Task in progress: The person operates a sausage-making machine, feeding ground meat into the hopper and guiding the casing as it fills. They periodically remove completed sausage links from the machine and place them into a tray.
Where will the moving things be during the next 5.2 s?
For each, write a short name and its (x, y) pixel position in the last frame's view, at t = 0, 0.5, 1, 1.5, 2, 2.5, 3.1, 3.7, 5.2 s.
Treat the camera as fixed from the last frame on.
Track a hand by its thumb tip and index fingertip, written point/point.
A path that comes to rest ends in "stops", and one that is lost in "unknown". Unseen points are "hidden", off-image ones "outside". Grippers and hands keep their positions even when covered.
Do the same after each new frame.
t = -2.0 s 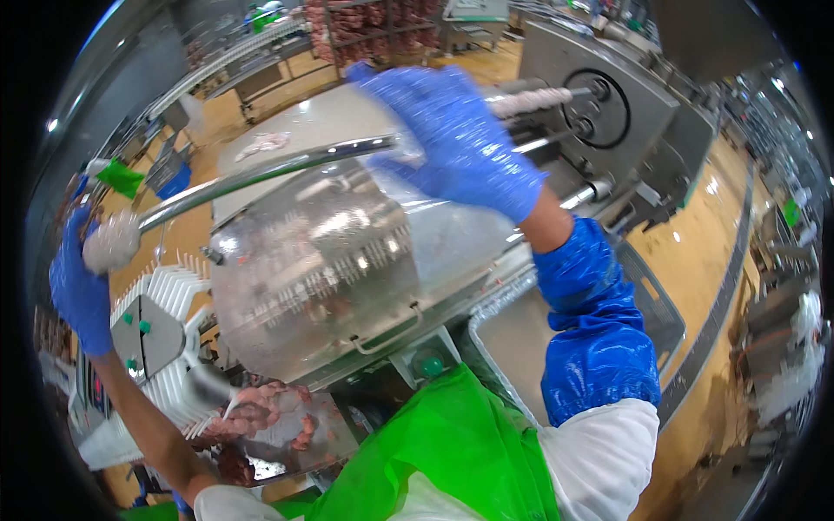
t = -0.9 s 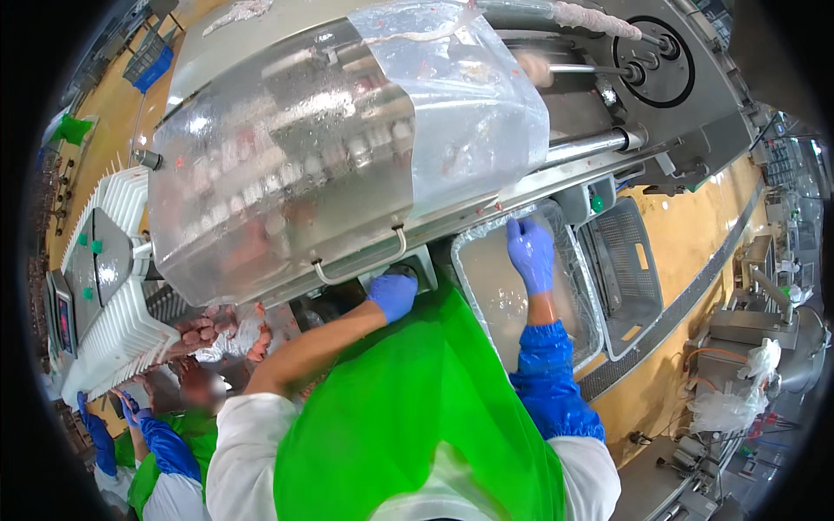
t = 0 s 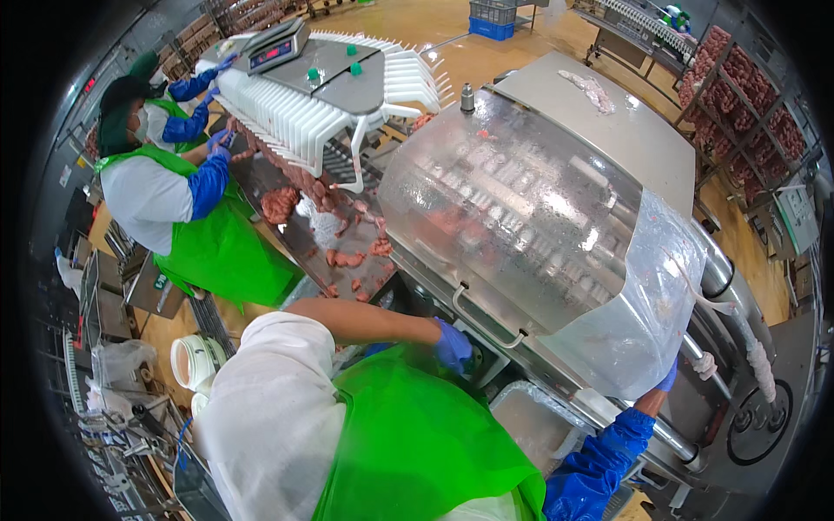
clear hinged machine cover: (534, 234) (534, 234) (556, 236) (630, 145) (630, 122) (633, 116) (642, 108) (704, 112) (725, 108)
large mass of ground meat: (421, 124) (421, 124) (421, 124) (421, 124) (421, 124) (428, 156) (404, 198) (447, 210) (442, 224)
left hand: (456, 372)/(452, 362) (405, 333)/(398, 333) (396, 300)/(401, 302) (475, 248)/(482, 240) (402, 161)/(401, 157) (448, 123)/(446, 146) (448, 117)/(460, 144) (466, 183)/(459, 183) (449, 196)/(441, 203)
right hand: (644, 331)/(645, 316) (655, 389)/(662, 382) (471, 313)/(485, 308) (649, 170)/(652, 158) (652, 139)/(652, 133) (669, 115)/(667, 109) (685, 106)/(680, 101) (793, 121)/(791, 122) unknown

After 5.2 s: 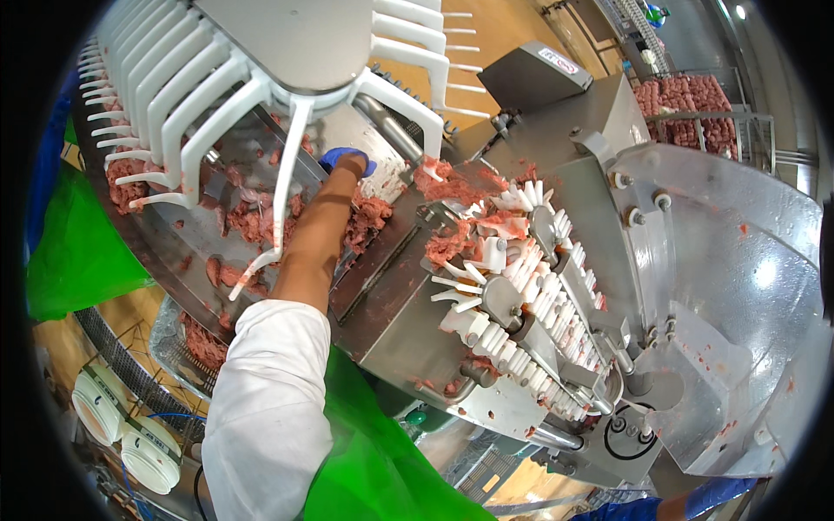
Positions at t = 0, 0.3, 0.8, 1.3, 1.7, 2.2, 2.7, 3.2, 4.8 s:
clear hinged machine cover: (736, 293) (733, 298) (729, 295) (729, 296) (732, 301) (728, 302) (729, 290) (733, 291) (712, 320)
large mass of ground meat: (366, 219) (367, 217) (368, 224) (344, 242) (355, 238) (354, 236) (274, 239) stops
left hand: (374, 166)/(358, 167) (388, 185)/(377, 191) (392, 202)/(391, 203) (364, 197)/(357, 195) (393, 208)/(370, 217) (396, 210)/(385, 216) (386, 224)/(373, 221) (440, 182)/(439, 168) (360, 207)/(357, 200)
right hand: (752, 452)/(754, 441) (754, 452)/(756, 441) (756, 450)/(757, 441) (761, 449)/(761, 440) (757, 458)/(758, 450) (762, 449)/(761, 441) (770, 438)/(769, 430) (769, 432)/(773, 421) (771, 423)/(780, 405)

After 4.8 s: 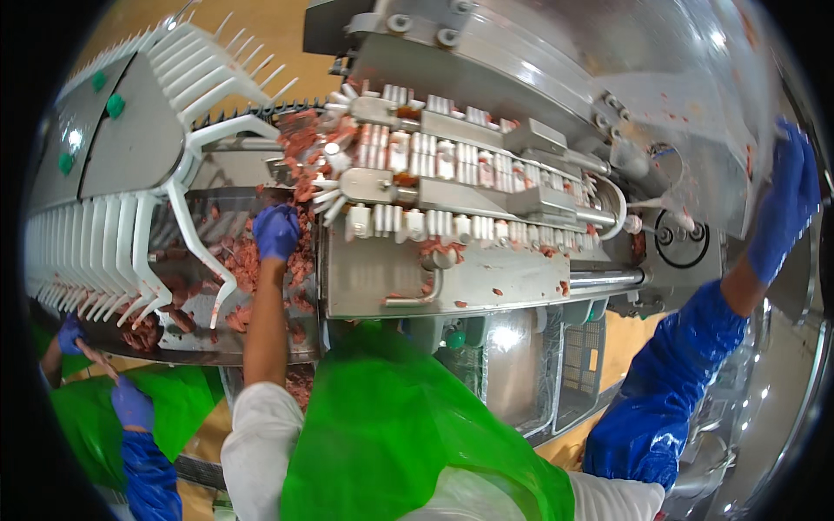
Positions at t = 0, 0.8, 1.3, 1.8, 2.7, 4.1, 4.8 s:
clear hinged machine cover: (625, 65) (604, 68) (584, 72) (591, 76) (597, 87) (586, 55) (583, 77)
small handful of meat scraps: (563, 287) (563, 287) (582, 273) (601, 260) hidden (625, 281) (666, 322)
left hand: (293, 211)/(289, 209) (489, 275)/(460, 221) (570, 268)/(577, 234) (575, 261)/(574, 248) (595, 249)/(595, 226) (568, 292)/(578, 260) (475, 273)/(444, 238)

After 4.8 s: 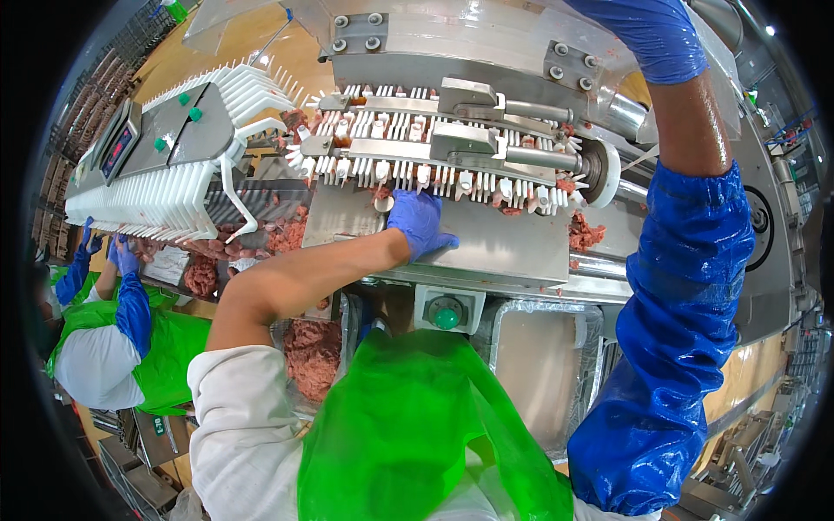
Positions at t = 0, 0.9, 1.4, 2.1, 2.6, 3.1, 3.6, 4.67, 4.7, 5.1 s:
clear hinged machine cover: (469, 26) (458, 18) (515, 55) (452, 162) (447, 170) stops
small handful of meat scraps: (585, 234) (581, 226) (605, 248) (605, 248) (605, 248) (576, 243) (522, 336) hidden hidden hidden
left hand: (455, 243)/(426, 209) (606, 267)/(612, 240) (600, 245)/(609, 234) (493, 347)/(503, 340) (502, 318)/(506, 321) (511, 298)/(520, 306) (508, 318)/(524, 328) (383, 347)/(382, 340) (393, 350)/(391, 343) (517, 387)/(516, 378)
right hand: outside outside (431, 50)/(455, 47) (415, 284)/(425, 279) (578, 299)/(594, 286) (544, 238)/(545, 225) (506, 347)/(512, 330) (497, 397)/(507, 399) (495, 398)/(504, 400) (492, 392)/(493, 393)

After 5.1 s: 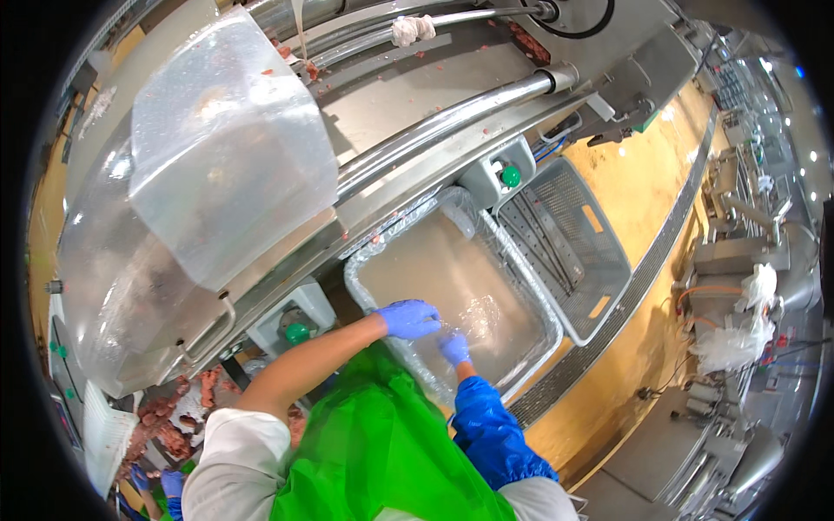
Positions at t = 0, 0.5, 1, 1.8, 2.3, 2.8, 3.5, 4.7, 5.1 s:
lump of ground meat scraps: (529, 44) (529, 44) (529, 44) (491, 58) (468, 68) (476, 98) (472, 81) (409, 125) (413, 111)
left hand: (434, 328)/(431, 317) (432, 287)/(436, 291) (396, 183)/(376, 141) (396, 206)/(375, 160) (395, 197)/(372, 152) (397, 207)/(374, 162) (400, 193)/(376, 154) (397, 184)/(375, 145) (419, 259)/(426, 230)
right hand: (436, 335)/(440, 334) (422, 297)/(418, 294) (474, 62)/(502, 48) (505, 42)/(519, 47) (469, 43)/(487, 43) (494, 29)/(504, 33) (469, 53)/(476, 60) (386, 87)/(396, 90) (475, 149)/(491, 134)

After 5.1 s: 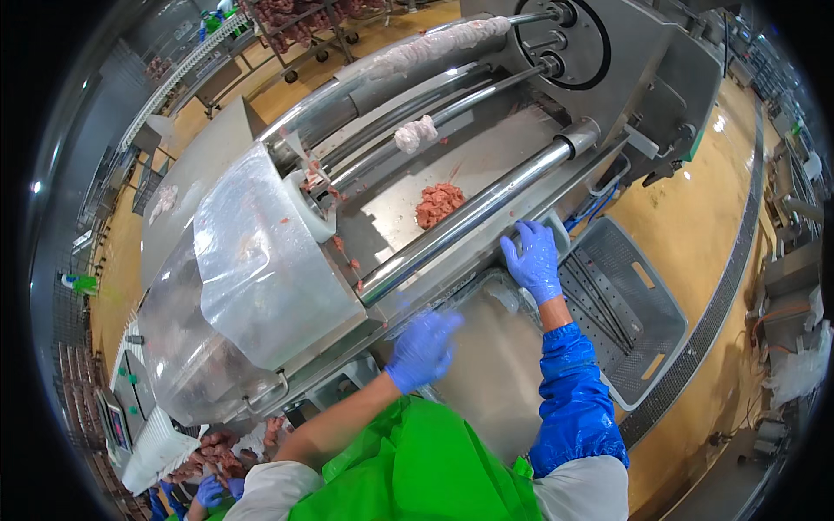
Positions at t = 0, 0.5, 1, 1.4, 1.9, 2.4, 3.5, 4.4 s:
lump of ground meat scraps: (439, 204) (420, 212) (384, 271) (395, 313) (405, 406) (336, 460) hidden hidden
left hand: (450, 344)/(454, 319) (433, 330)/(447, 329) (429, 318)/(449, 309) (416, 325)/(438, 310) (401, 382)/(418, 375) (341, 478)/(348, 470) outside outside
right hand: (502, 235)/(517, 215) (422, 220)/(415, 184) (385, 280)/(361, 241) (397, 325)/(371, 289) (412, 427)/(379, 396) (319, 483)/(287, 471) outside outside

